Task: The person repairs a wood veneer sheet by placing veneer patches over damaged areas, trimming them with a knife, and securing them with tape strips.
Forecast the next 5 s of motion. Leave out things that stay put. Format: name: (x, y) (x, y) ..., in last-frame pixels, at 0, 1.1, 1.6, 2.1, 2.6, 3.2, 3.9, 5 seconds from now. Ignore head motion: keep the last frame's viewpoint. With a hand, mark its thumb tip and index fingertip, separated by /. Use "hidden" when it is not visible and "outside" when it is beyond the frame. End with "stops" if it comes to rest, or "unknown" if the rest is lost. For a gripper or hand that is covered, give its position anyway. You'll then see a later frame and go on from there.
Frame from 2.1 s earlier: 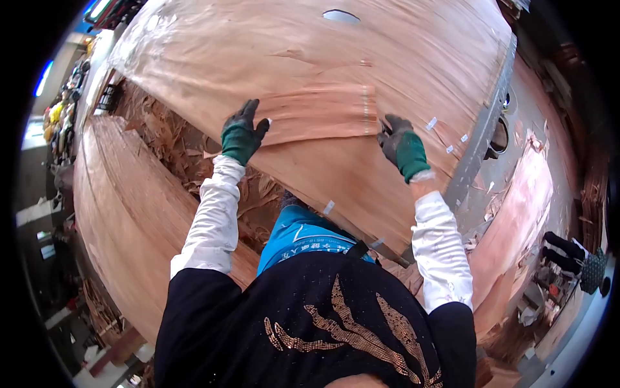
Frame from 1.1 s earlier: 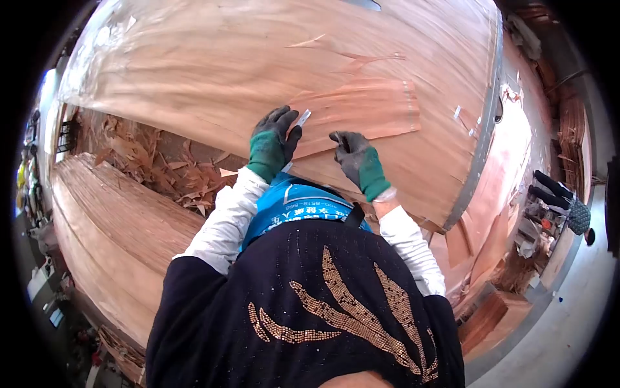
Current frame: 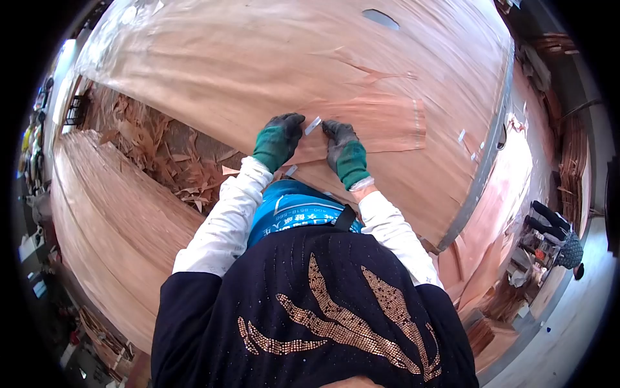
reddish veneer piece: (354, 126) (354, 126) (354, 126) (354, 126) (354, 126) (354, 126) (372, 122) (284, 40)
dark-handled knife: hidden hidden hidden hidden hidden hidden (381, 176) (361, 95)
short white tape piece: (313, 126) (311, 126) (311, 127) (310, 127) (326, 134) (351, 144) (400, 191) (386, 122)
left hand: (297, 129)/(301, 120) (300, 123)/(305, 119) (312, 121)/(318, 115) (305, 126)/(313, 110) (308, 128)/(310, 125) (341, 148)/(346, 147) (364, 151)/(353, 124) (258, 53)/(269, 45)
right hand: (334, 137)/(328, 124) (329, 132)/(323, 119) (328, 131)/(321, 119) (324, 128)/(323, 123) (324, 128)/(322, 121) (325, 135)/(326, 125) (381, 175)/(380, 174) (347, 109)/(346, 100)

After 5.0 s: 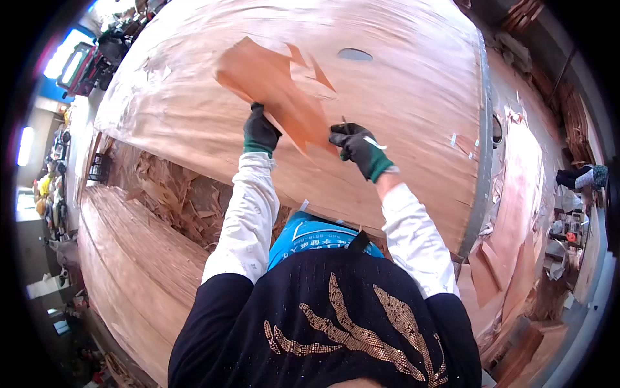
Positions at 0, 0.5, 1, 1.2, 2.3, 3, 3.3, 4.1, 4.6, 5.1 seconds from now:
reddish veneer piece: (276, 92) (295, 103) (296, 97) (276, 89) (276, 89) (276, 89) (276, 89) (274, 99) (255, 103) (212, 89)
dark-handled knife: (345, 124) (337, 101) (319, 87) (301, 89) (330, 82) (352, 92) (318, 106) (339, 122) (317, 109) (316, 113)
short white tape piece: (375, 144) (358, 123) (347, 102) (314, 107) (321, 107) (373, 112) (333, 118) (325, 136) (326, 119) (325, 123)
left hand: (257, 106)/(265, 99) (298, 114)/(298, 96) (298, 96)/(296, 74) (300, 105)/(296, 80) (298, 106)/(300, 95) (298, 106)/(309, 96) (299, 107)/(302, 89) (282, 100)/(291, 76) (249, 94)/(249, 95) (305, 103)/(313, 95)
right hand: (336, 139)/(334, 132) (343, 105)/(344, 105) (323, 91)/(322, 87) (302, 96)/(303, 92) (306, 93)/(302, 92) (351, 99)/(351, 95) (326, 105)/(319, 100) (317, 119)/(320, 101) (321, 107)/(322, 103) (317, 111)/(319, 106)

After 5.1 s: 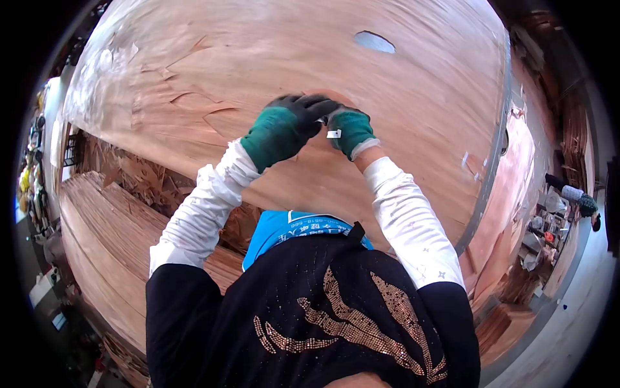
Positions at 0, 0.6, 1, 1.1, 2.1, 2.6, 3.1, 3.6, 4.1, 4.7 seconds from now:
dark-handled knife: (325, 120) (346, 127) (329, 122) (325, 114) (469, 213) (495, 239) hidden hidden hidden (525, 277)
short white tape piece: (334, 134) (310, 103) (310, 88) (310, 89) (306, 97) stops
long white perforated tape strip: hidden hidden hidden hidden hidden hidden hidden hidden (493, 250) (507, 240)
left hand: (320, 126)/(330, 116) (295, 100)/(298, 101) (305, 92)/(309, 92) (305, 89)/(309, 91) (247, 126)/(249, 108) (291, 160)/(288, 142) (380, 209)/(374, 185) (415, 250)/(407, 232) (500, 255)/(508, 247) (490, 268)/(503, 250)
right hand: (326, 119)/(328, 110) (331, 118)/(332, 108) (334, 116)/(331, 104) (334, 112)/(326, 95) (425, 152)/(426, 135) (491, 234)/(488, 232) (462, 214)/(460, 210) (458, 192)/(453, 192) (492, 260)/(492, 257) (523, 277)/(522, 277)

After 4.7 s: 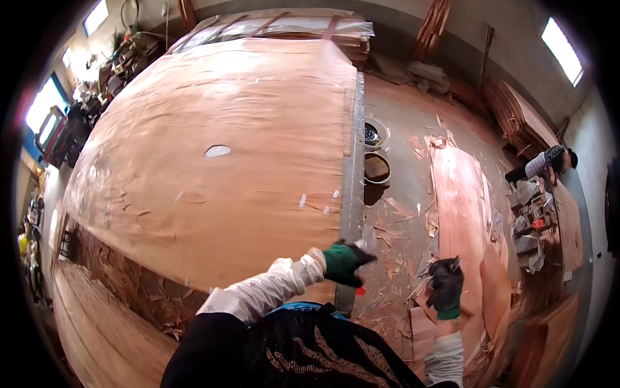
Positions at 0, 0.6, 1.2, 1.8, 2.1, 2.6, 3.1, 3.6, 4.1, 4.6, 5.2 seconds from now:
dark-handled knife: (438, 270) (438, 162) hidden hidden hidden hidden hidden (346, 246) (256, 229) (206, 218) (211, 216)
long white perforated tape strip: (366, 242) (398, 183) (377, 167) (353, 142) (334, 138) (447, 269) (414, 272) (333, 275) (194, 259) (208, 251) (99, 236)
left hand: (360, 283)/(374, 258) (388, 190)/(395, 196) (359, 175)/(359, 187) (374, 160)/(381, 147) (379, 177)/(381, 169) (394, 181)/(395, 171) (398, 239)/(407, 226) (320, 275)/(330, 257) (186, 227)/(190, 227) (195, 205)/(200, 204) (99, 237)/(99, 224)
right hand: (434, 272)/(431, 273) (419, 172)/(414, 159) (401, 148)/(402, 146) (384, 165)/(386, 168) (384, 167)/(387, 170) (482, 296)/(484, 300) (409, 226)/(413, 227) (339, 251)/(341, 252) (222, 260)/(217, 256) (210, 213)/(205, 204) (212, 213)/(207, 202)

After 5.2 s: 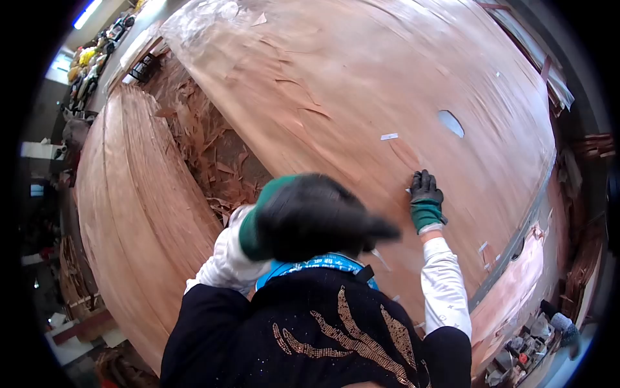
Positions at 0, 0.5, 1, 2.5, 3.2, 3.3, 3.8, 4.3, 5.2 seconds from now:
reddish veneer piece: (286, 97) (286, 97) (290, 104) (427, 145) (441, 124) (436, 119) stops
dark-handled knife: (411, 191) (308, 145) (343, 140) (475, 164) (477, 140) (474, 138) (473, 123) (452, 111) (482, 183)
long white perforated tape strip: (378, 257) (175, 151) (307, 304) stops
left hand: (358, 241)/(387, 224) (167, 160)/(192, 139) (262, 110)/(263, 82) (412, 110)/(411, 108) (430, 85)/(441, 72) (434, 103)/(444, 91) (432, 106)/(438, 94) stops
right hand: (415, 189)/(417, 173) (308, 150)/(311, 132) (340, 146)/(345, 143) (472, 166)/(474, 159) (477, 141)/(476, 142) (476, 141)/(475, 141) (472, 125)/(472, 122) (438, 99)/(435, 95) (479, 171)/(478, 163)

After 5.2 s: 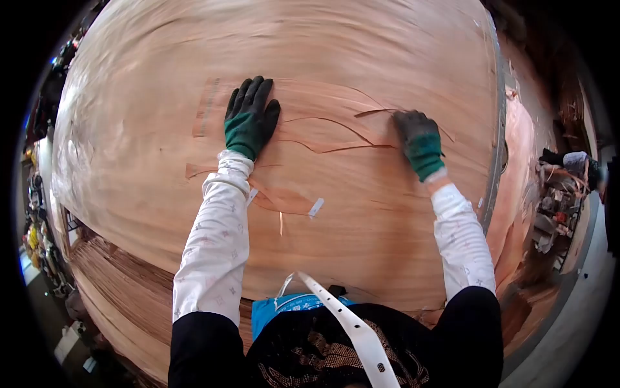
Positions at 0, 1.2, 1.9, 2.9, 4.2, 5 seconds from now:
dark-handled knife: (417, 141) (319, 119) (392, 98) (437, 101) (286, 97) (326, 99)
long white perforated tape strip: (344, 315) (344, 315) (344, 315) (344, 315) (307, 240) (280, 200)
left hand: (275, 102)/(269, 79) (269, 103)/(279, 84) (274, 101)/(284, 85) (272, 101)/(282, 84) (239, 192)/(258, 182) (265, 104)/(259, 94)
right hand: (403, 127)/(397, 116) (326, 119)/(321, 116) (376, 107)/(357, 103) (442, 73)/(437, 61) (292, 97)/(288, 84) (283, 105)/(271, 89)

